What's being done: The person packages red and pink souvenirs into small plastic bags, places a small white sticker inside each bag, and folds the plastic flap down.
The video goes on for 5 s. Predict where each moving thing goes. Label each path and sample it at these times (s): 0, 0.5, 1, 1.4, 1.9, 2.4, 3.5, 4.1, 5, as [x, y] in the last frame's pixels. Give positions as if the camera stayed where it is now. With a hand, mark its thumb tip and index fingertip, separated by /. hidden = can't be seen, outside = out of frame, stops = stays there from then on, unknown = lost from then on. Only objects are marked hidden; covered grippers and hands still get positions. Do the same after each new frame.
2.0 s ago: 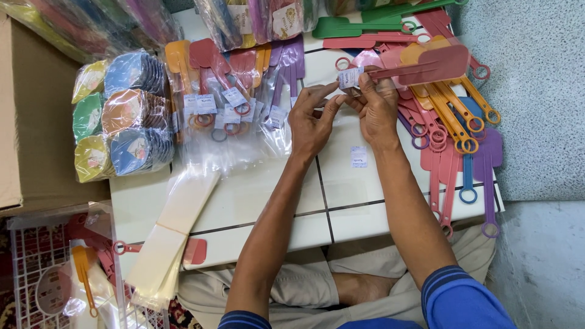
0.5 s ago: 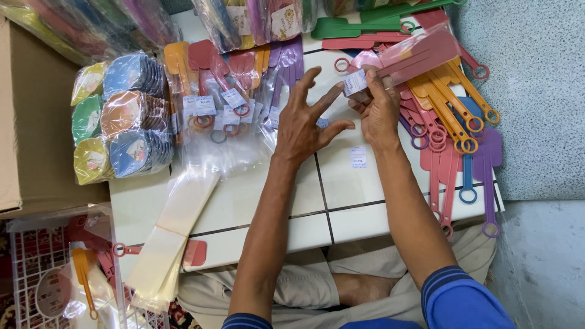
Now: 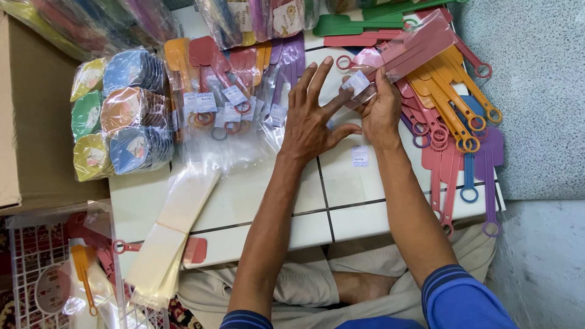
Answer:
red spatula in clear bag: [400, 61] [398, 65] [401, 62] [402, 60] [402, 58] [383, 50] [195, 29] [205, 81] [210, 77]
small white label: [356, 84] [358, 84] [362, 81] [361, 80] [366, 79] [365, 75] [209, 52] [207, 98] [213, 98]
clear plastic bag: hidden hidden hidden hidden hidden hidden [309, 196] [309, 196] [322, 187]
left hand: [360, 129]/[353, 89] [364, 127]/[352, 93] [368, 130]/[355, 92] [370, 128]/[355, 90] [370, 121]/[358, 90] [374, 127]/[347, 119] [225, 67]/[194, 57] [207, 100]/[198, 92] [330, 182]/[331, 166]
right hand: [382, 67]/[358, 67] [376, 70]/[361, 71] [378, 68]/[363, 70] [377, 67]/[364, 73] [370, 71]/[366, 69] [366, 71]/[387, 54] [351, 84]/[340, 71] [339, 88]/[335, 76] [358, 77]/[348, 70]

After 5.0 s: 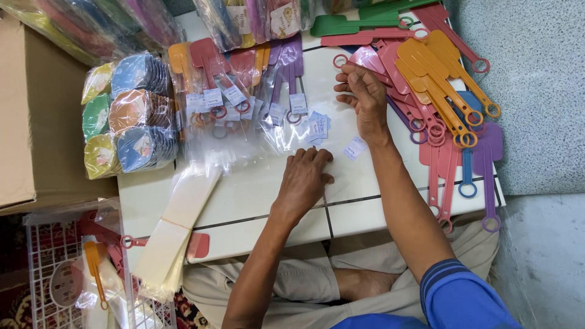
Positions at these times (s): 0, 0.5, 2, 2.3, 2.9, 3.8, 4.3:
red plastic spatula: [382, 79] [382, 79] [382, 79] [382, 79] [382, 79] [372, 81] [367, 82]
clear plastic bag: [320, 183] [311, 187] [367, 57] [343, 55] [342, 51] [393, 47] [412, 51]
left hand: [329, 178]/[329, 162] [328, 192]/[313, 171] [324, 97]/[327, 91] [319, 87]/[318, 83] [321, 88]/[322, 82] [338, 104]/[341, 83] [346, 96]/[343, 86]
right hand: [353, 74]/[344, 67] [352, 73]/[345, 67] [366, 67]/[363, 65] [329, 96]/[334, 82] [331, 93]/[337, 81] [354, 68]/[362, 65] [371, 64]/[378, 69]

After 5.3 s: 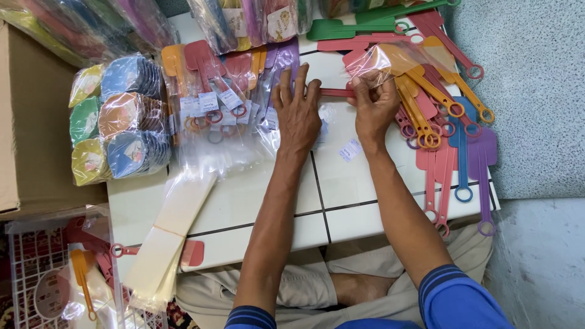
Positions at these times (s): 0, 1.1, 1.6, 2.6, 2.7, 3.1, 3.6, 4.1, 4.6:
red plastic spatula: [340, 93] [326, 95] [310, 88] [306, 112] [306, 112] [312, 112] stops
clear plastic bag: [400, 60] [399, 61] [403, 60] [403, 58] [405, 52] [414, 52] [408, 54] [401, 51] [402, 51]
left hand: [316, 92]/[316, 86] [322, 97]/[329, 82] [309, 89]/[306, 93] [349, 96]/[323, 66] stops
right hand: [355, 77]/[362, 77] [368, 75]/[376, 76] [372, 73]/[378, 73] [365, 71]/[369, 72] [366, 70]/[370, 73] [364, 69]/[368, 74] [360, 72]/[362, 72] [358, 74]/[361, 75] [358, 72]/[362, 70]

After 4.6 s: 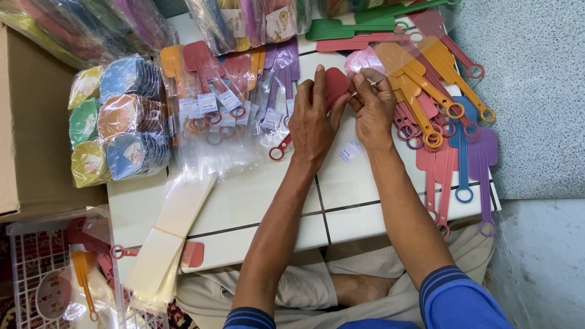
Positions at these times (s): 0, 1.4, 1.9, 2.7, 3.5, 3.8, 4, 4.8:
red plastic spatula: [311, 113] [310, 114] [313, 115] [324, 96] [335, 83] [349, 75] [363, 69] [357, 71]
clear plastic bag: [402, 50] [402, 51] [401, 51] [410, 57] [399, 56] [399, 53] [399, 50] [397, 63]
left hand: [348, 95]/[319, 66] [345, 93]/[315, 67] [348, 95]/[320, 68] [351, 101]/[325, 78] [346, 95]/[309, 69] [342, 91]/[319, 74] [336, 88]/[322, 69] [296, 82]/[292, 81]
right hand: [358, 72]/[362, 70] [360, 72]/[363, 70] [355, 74]/[360, 69] [368, 71]/[370, 66] [378, 66]/[379, 65] [366, 67]/[368, 64] [359, 72]/[361, 67] [378, 66]/[378, 61]

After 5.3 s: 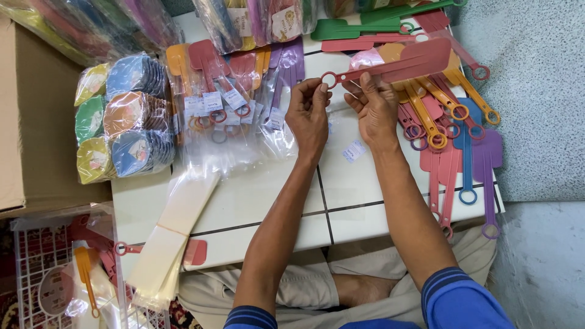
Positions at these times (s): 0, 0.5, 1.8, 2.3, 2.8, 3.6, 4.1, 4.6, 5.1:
red plastic spatula: [387, 68] [387, 69] [419, 63] [436, 68] [435, 67] [441, 68] [440, 66] [439, 66] [436, 64]
clear plastic bag: [393, 66] [399, 66] [410, 66] [426, 69] [424, 68] [429, 69] [428, 68] stops
small white label: [354, 151] [354, 151] [354, 151] [352, 152] [351, 125] [349, 117] [350, 116] hidden hidden
left hand: [323, 84]/[319, 80] [332, 85]/[322, 78] [340, 94]/[343, 81] [353, 142]/[345, 120] [356, 128]/[353, 110] [350, 124]/[347, 113] [353, 124]/[350, 111] [352, 123]/[352, 113] [351, 125]/[352, 107]
right hand: [364, 75]/[365, 69] [384, 68]/[381, 63] [363, 72]/[366, 65] [381, 68]/[383, 64] [379, 68]/[382, 63] [381, 70]/[382, 63] [365, 76]/[386, 65] [365, 77]/[385, 65] [360, 77]/[380, 64]

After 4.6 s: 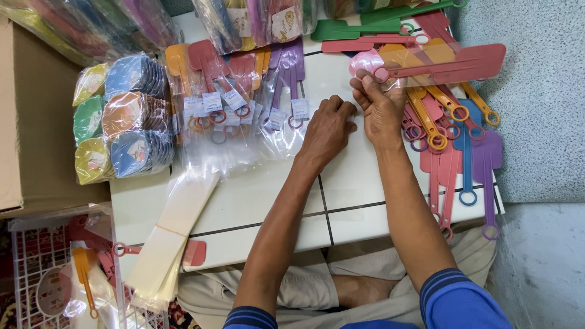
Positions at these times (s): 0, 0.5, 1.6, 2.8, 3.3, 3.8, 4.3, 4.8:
red plastic spatula: [441, 68] [437, 66] [423, 61] [426, 61] [426, 65] [421, 67] [421, 63] [416, 64]
clear plastic bag: [428, 69] [426, 68] [412, 65] [413, 65] [414, 69] [410, 71] [410, 67] [406, 69]
left hand: [353, 124]/[353, 114] [352, 127]/[352, 108] [331, 86]/[326, 87] [341, 91]/[337, 90] [341, 92]/[337, 92] [342, 92]/[336, 92] [337, 90]/[334, 92] [334, 88]/[336, 84]
right hand: [366, 78]/[386, 66] [361, 78]/[381, 65] [348, 84]/[368, 66] [352, 80]/[378, 65] [354, 80]/[380, 66] [354, 80]/[377, 67] [353, 80]/[372, 67] [352, 80]/[368, 71]

